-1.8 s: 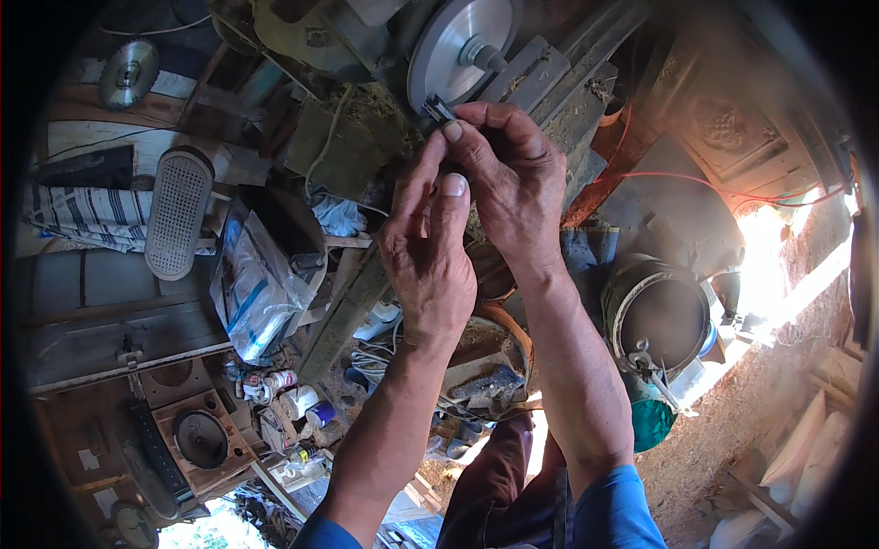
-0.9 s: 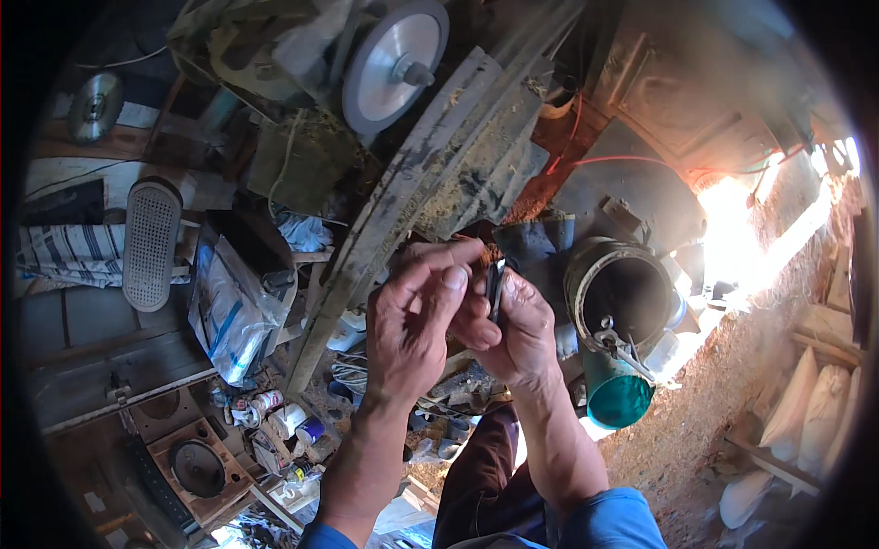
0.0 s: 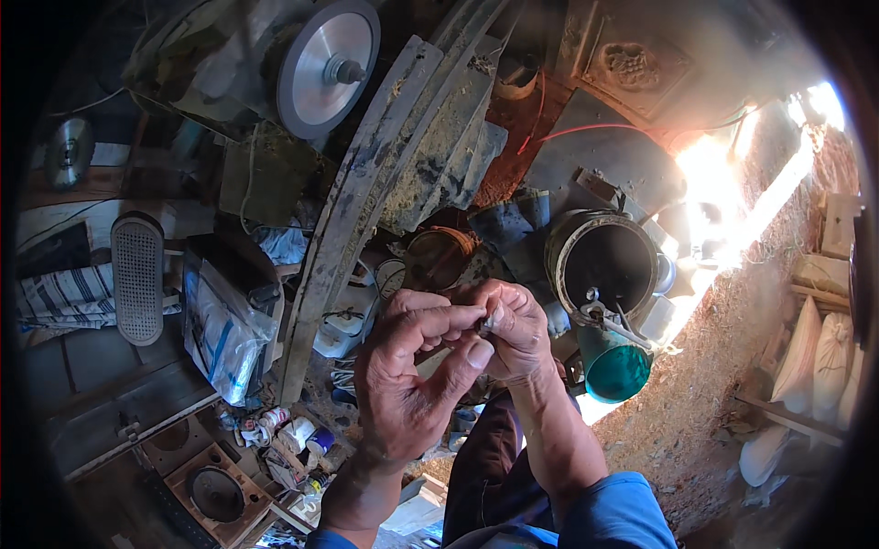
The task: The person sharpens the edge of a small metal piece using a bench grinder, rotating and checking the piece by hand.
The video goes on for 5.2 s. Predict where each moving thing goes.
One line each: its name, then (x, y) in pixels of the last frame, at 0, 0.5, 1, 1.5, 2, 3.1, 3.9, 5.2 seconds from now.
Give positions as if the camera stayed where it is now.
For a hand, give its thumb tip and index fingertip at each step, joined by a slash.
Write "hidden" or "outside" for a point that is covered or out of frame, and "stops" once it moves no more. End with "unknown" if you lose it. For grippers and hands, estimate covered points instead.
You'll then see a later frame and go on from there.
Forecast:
small dark metal cutting bit: (489, 324) (458, 324) (453, 326) (456, 323) (459, 330) (462, 346) (465, 345) (452, 342)
left hand: (480, 346)/(473, 314) (427, 326)/(445, 302) (424, 328)/(450, 306) (418, 321)/(451, 302) (420, 323)/(452, 310) (433, 351)/(458, 329) (438, 351)/(465, 329) (411, 345)/(446, 326)
right hand: (494, 306)/(472, 312) (466, 329)/(468, 314) (460, 335)/(475, 317) (466, 332)/(479, 317) (471, 338)/(487, 320) (475, 354)/(486, 337) (476, 349)/(489, 336) (462, 353)/(472, 334)

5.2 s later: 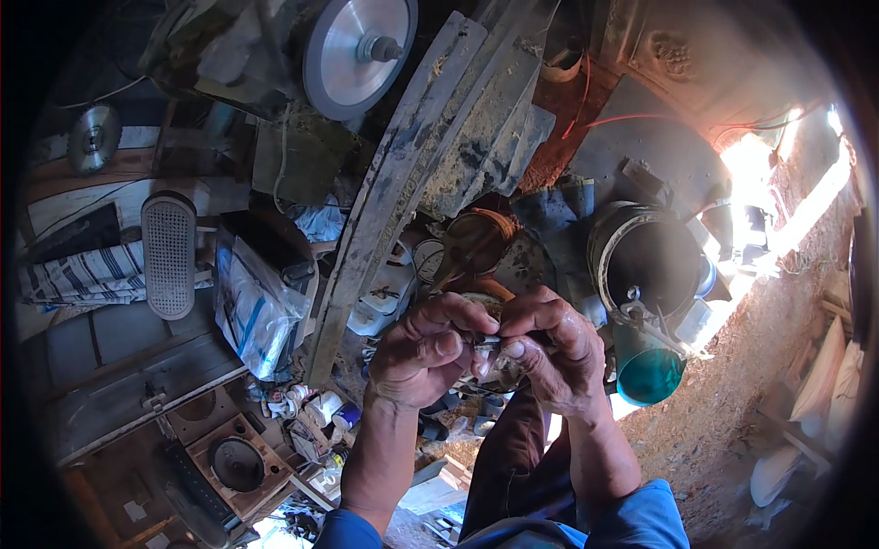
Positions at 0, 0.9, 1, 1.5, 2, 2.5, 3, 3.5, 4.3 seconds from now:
small dark metal cutting bit: (489, 340) (490, 325) (489, 326) (465, 280) (376, 120) (367, 112) (430, 206) (515, 373) (484, 410)
left hand: (446, 342)/(484, 323) (459, 323)/(489, 308) (454, 321)/(486, 307) (437, 291)/(458, 260) (386, 179)/(375, 136) (372, 170)/(364, 129) (422, 243)/(425, 218) (502, 373)/(512, 360) (474, 394)/(484, 391)
right hand: (499, 352)/(510, 333) (501, 333)/(504, 319) (500, 333)/(504, 320) (466, 300)/(476, 279) (385, 138)/(390, 117) (380, 125)/(382, 107) (453, 246)/(458, 201) (623, 373)/(625, 370) (543, 286)/(538, 275)

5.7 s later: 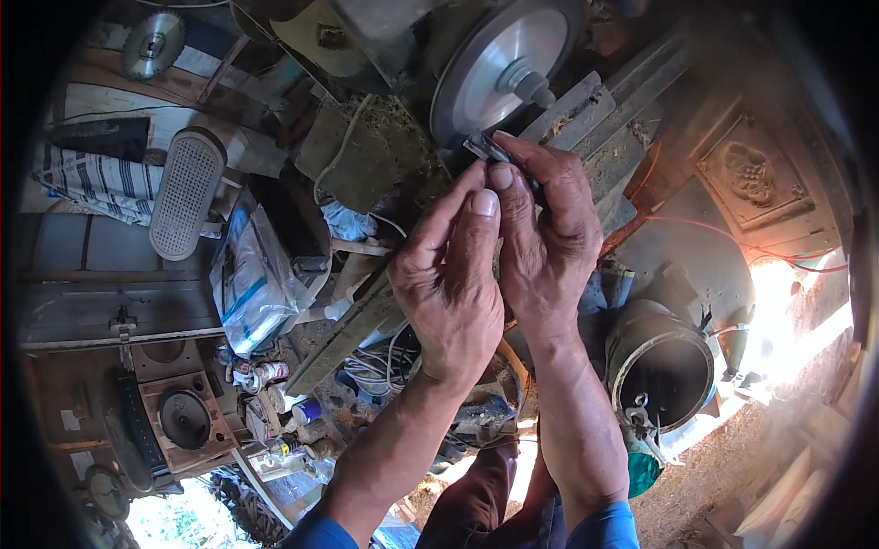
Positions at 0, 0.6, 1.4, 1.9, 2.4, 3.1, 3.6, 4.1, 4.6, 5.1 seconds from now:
small dark metal cutting bit: (486, 148) (477, 145) stops
left hand: (483, 198)/(484, 164) (468, 195)/(471, 161) (468, 195)/(468, 161) (462, 200)/(465, 161) stops
right hand: (495, 176)/(504, 146) (484, 172)/(499, 148) (476, 173)/(491, 150) stops

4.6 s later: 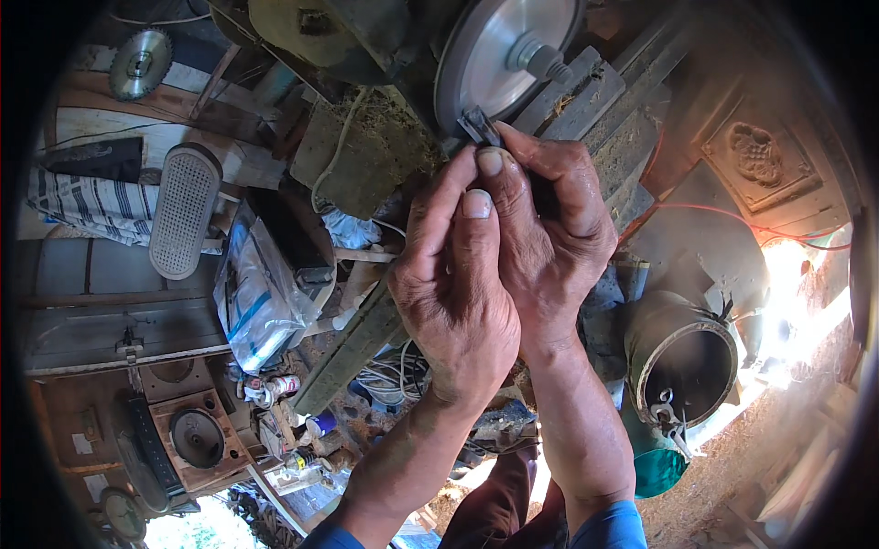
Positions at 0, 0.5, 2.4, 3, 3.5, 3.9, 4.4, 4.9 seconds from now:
small dark metal cutting bit: (481, 129) (482, 127) (482, 131) (589, 368) (621, 439) (618, 451) (569, 372) (483, 135)
right hand: (485, 166)/(504, 140) (485, 164)/(504, 140) (492, 170)/(507, 144) (603, 377)/(576, 357) (624, 437)/(598, 430) (605, 454)/(614, 440) (574, 382)/(578, 363) (491, 168)/(504, 154)

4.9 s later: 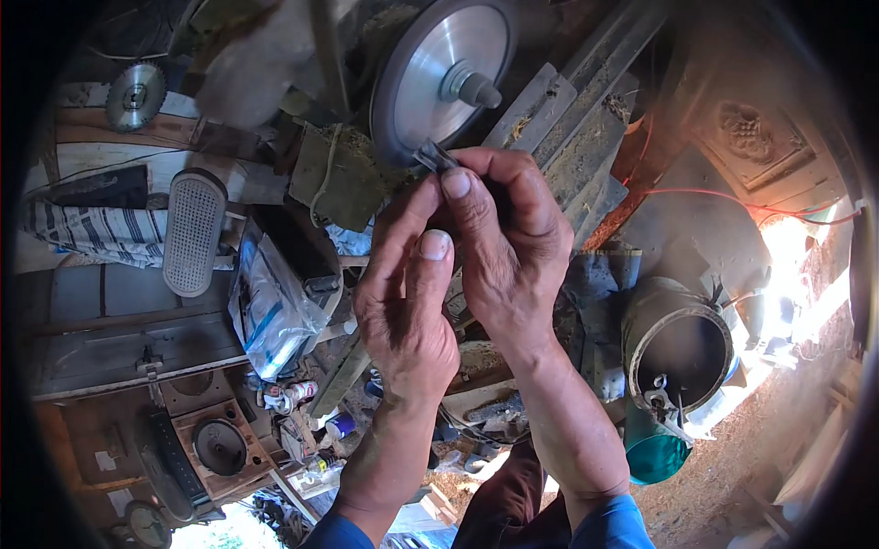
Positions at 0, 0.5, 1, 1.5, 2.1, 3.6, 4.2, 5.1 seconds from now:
small dark metal cutting bit: (437, 158) (421, 156) (422, 152) (422, 152) (424, 152) (492, 428) (467, 345) (424, 158)
right hand: (445, 187)/(457, 172) (430, 183)/(443, 167) (430, 181)/(443, 168) (432, 181)/(444, 169) (434, 183)/(446, 171) (627, 423)/(629, 415) (504, 374)/(505, 333) (438, 182)/(453, 163)

